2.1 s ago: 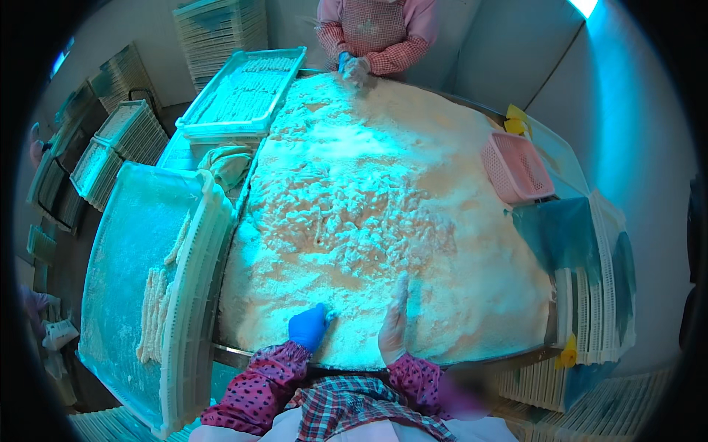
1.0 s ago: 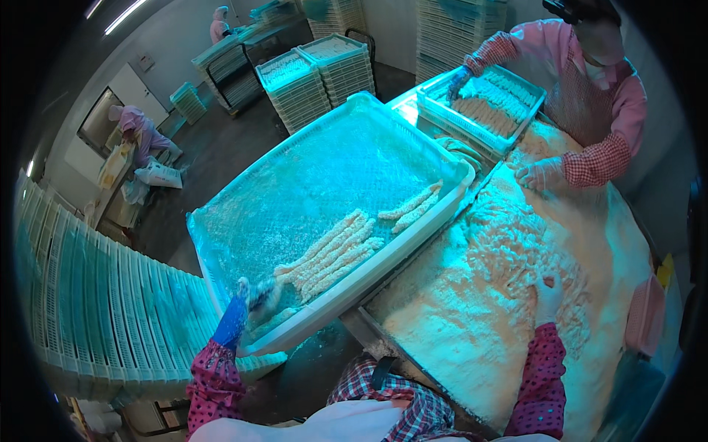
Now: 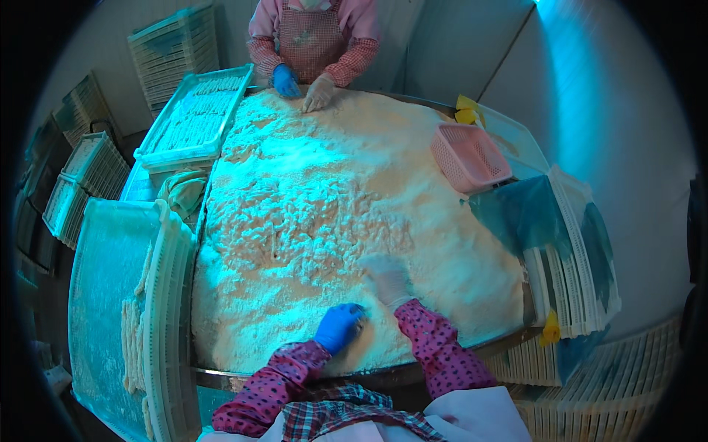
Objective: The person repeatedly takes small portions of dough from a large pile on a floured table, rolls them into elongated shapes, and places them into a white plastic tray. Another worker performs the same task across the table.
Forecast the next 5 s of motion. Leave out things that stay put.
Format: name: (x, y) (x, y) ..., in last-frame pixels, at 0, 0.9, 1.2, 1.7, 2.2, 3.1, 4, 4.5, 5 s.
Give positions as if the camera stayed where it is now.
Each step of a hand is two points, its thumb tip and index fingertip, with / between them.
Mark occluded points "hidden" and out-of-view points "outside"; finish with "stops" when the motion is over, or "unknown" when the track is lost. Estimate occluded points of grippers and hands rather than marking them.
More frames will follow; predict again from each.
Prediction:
floured dough strip: (360, 320) (362, 316) (326, 315) (268, 312) (303, 324) (277, 315) (313, 316) (266, 323) (232, 326)
left hand: (350, 320)/(356, 311) (355, 322)/(363, 311) (299, 320)/(303, 310) (276, 315)/(276, 306) (297, 329)/(305, 317) (282, 318)/(284, 306) (286, 321)/(291, 292) (272, 316)/(282, 301) (215, 316)/(229, 307)
right hand: (370, 274)/(364, 263) (398, 295)/(399, 287) (351, 315)/(348, 310) (367, 308)/(367, 304) (381, 303)/(380, 297) (350, 307)/(346, 301) (301, 326)/(293, 300) (271, 325)/(266, 295) (323, 319)/(317, 312)

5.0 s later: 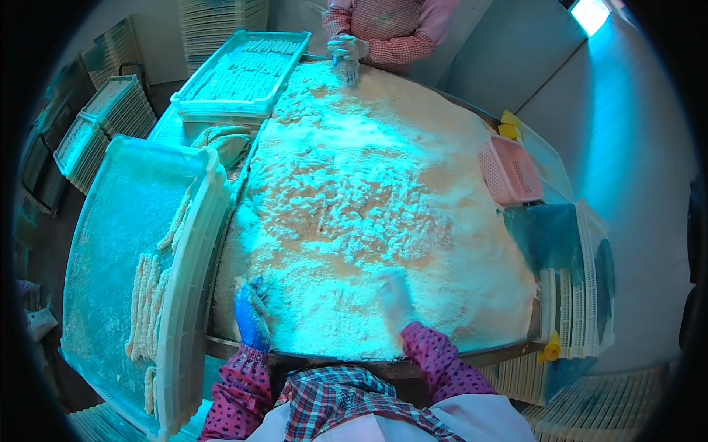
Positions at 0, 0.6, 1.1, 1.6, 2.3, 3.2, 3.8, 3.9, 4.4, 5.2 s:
floured dough strip: (258, 296) (322, 302) (294, 310) (303, 307) (350, 298) (362, 299) (351, 309) (328, 292) (201, 334) hidden
left hand: (242, 284)/(256, 276) (318, 309)/(321, 293) (284, 288)/(293, 280) (285, 288)/(306, 279) (340, 304)/(352, 276) (355, 307)/(352, 279) (336, 300)/(332, 270) (308, 284)/(319, 266) (184, 313)/(206, 298) (166, 357)/(161, 326)
right hand: (353, 301)/(349, 293) (335, 288)/(335, 277) (377, 305)/(374, 291) (392, 285)/(386, 279) (352, 332)/(361, 278) (358, 326)/(373, 280) (340, 330)/(349, 278) (330, 304)/(344, 261) (406, 191)/(410, 189) (393, 273)/(385, 265)

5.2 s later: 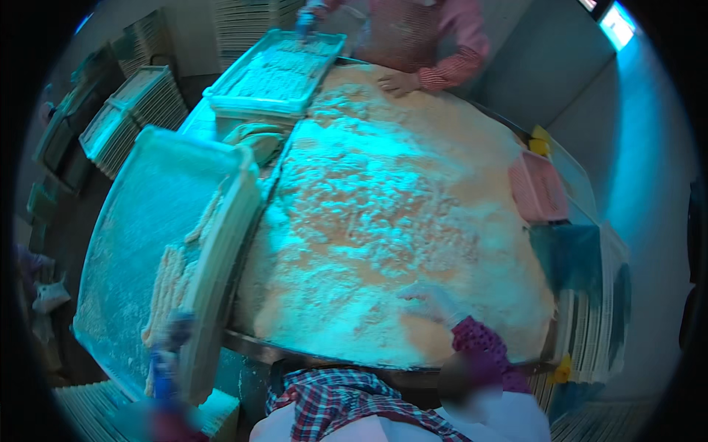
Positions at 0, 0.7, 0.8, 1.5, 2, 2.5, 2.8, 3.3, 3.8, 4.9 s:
floured dough strip: hidden (357, 302) (347, 302) (351, 304) (353, 281) (328, 314) (326, 299) (339, 310) (380, 308) (182, 182)
left hand: (183, 342)/(183, 312) (353, 308)/(364, 300) (345, 306)/(354, 297) (346, 313)/(352, 295) (352, 279)/(355, 274) (318, 320)/(326, 303) (331, 296)/(336, 287) (330, 293)/(340, 281) (351, 312)/(362, 286) (191, 184)/(209, 182)
right hand: (420, 296)/(414, 286) (440, 267)/(440, 263) (448, 270)/(449, 267) (423, 335)/(423, 322) (375, 311)/(383, 292) (407, 314)/(405, 302) (416, 316)/(416, 304) (379, 311)/(378, 301) (365, 320)/(365, 293) (458, 255)/(461, 255)

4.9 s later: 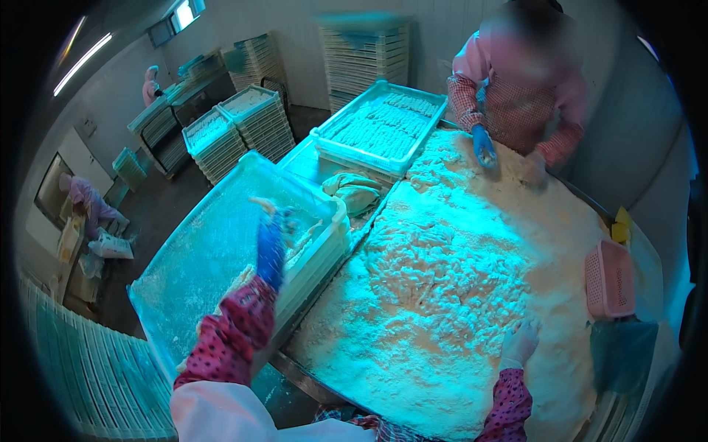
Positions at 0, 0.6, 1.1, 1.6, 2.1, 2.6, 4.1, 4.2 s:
floured dough strip: (271, 212) (295, 245) stops
floured dough strip: hidden hidden hidden (428, 363) (425, 373) (401, 342) (403, 366) (412, 365)
left hand: (280, 217)/(297, 218) (341, 306)/(343, 281) (436, 386)/(451, 376) (419, 365)/(430, 358) (425, 378)/(435, 367) (404, 354)/(416, 334) (400, 371)/(409, 362) (405, 372)/(414, 362)
right hand: (519, 327)/(521, 328) (481, 380)/(480, 374) (508, 339)/(514, 339) (505, 342)/(513, 341) (480, 386)/(487, 382) (461, 394)/(466, 383) (456, 379)/(464, 364) (450, 378)/(458, 364)

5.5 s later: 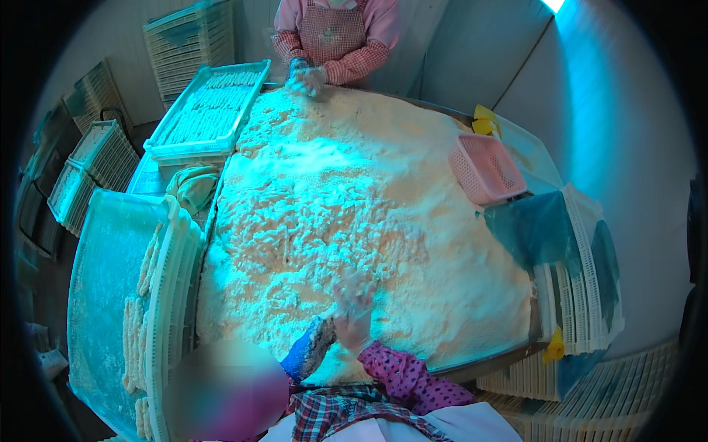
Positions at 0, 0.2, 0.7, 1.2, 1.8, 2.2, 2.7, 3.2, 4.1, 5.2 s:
floured dough strip: (326, 331) (325, 331) (267, 291) (139, 266) stops
floured dough strip: hidden hidden hidden hidden hidden (351, 329) (314, 328) (310, 324) (330, 335) (306, 328)
left hand: (319, 324)/(332, 313) (308, 343)/(309, 316) (236, 275)/(260, 266) (135, 240)/(139, 230) (338, 327)/(348, 315) (353, 334)/(351, 311) (313, 332)/(313, 320) (318, 329)/(316, 313) (325, 319)/(337, 309) (310, 330)/(304, 319)
right hand: (323, 323)/(319, 296) (318, 325)/(315, 298) (376, 275)/(372, 267) (382, 287)/(382, 277) (378, 293)/(372, 285) (387, 323)/(393, 306) (355, 322)/(354, 305) (378, 328)/(377, 315) (333, 323)/(334, 291) (376, 321)/(370, 304)

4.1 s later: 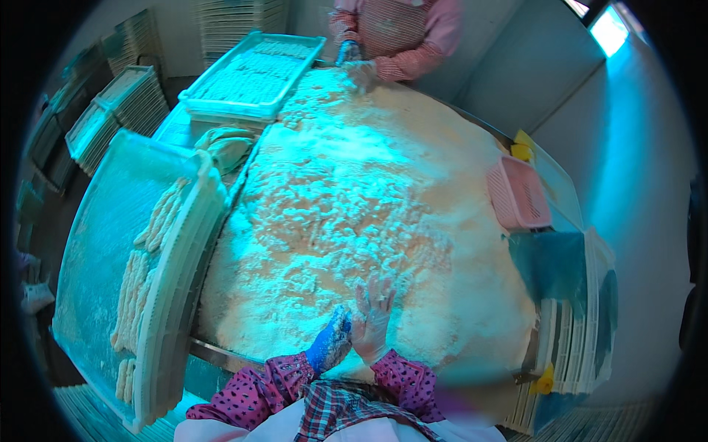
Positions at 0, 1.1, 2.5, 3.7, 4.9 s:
floured dough strip: (344, 328) (318, 315) (343, 282) (219, 239) hidden
left hand: (341, 311)/(353, 302) (322, 318)/(317, 305) (340, 308)/(348, 282) (194, 217)/(227, 202) (354, 316)/(361, 299)
right hand: (352, 317)/(360, 285) (388, 321)/(387, 303) (342, 336)/(367, 296) (394, 281)/(400, 269) (401, 323)/(400, 312)

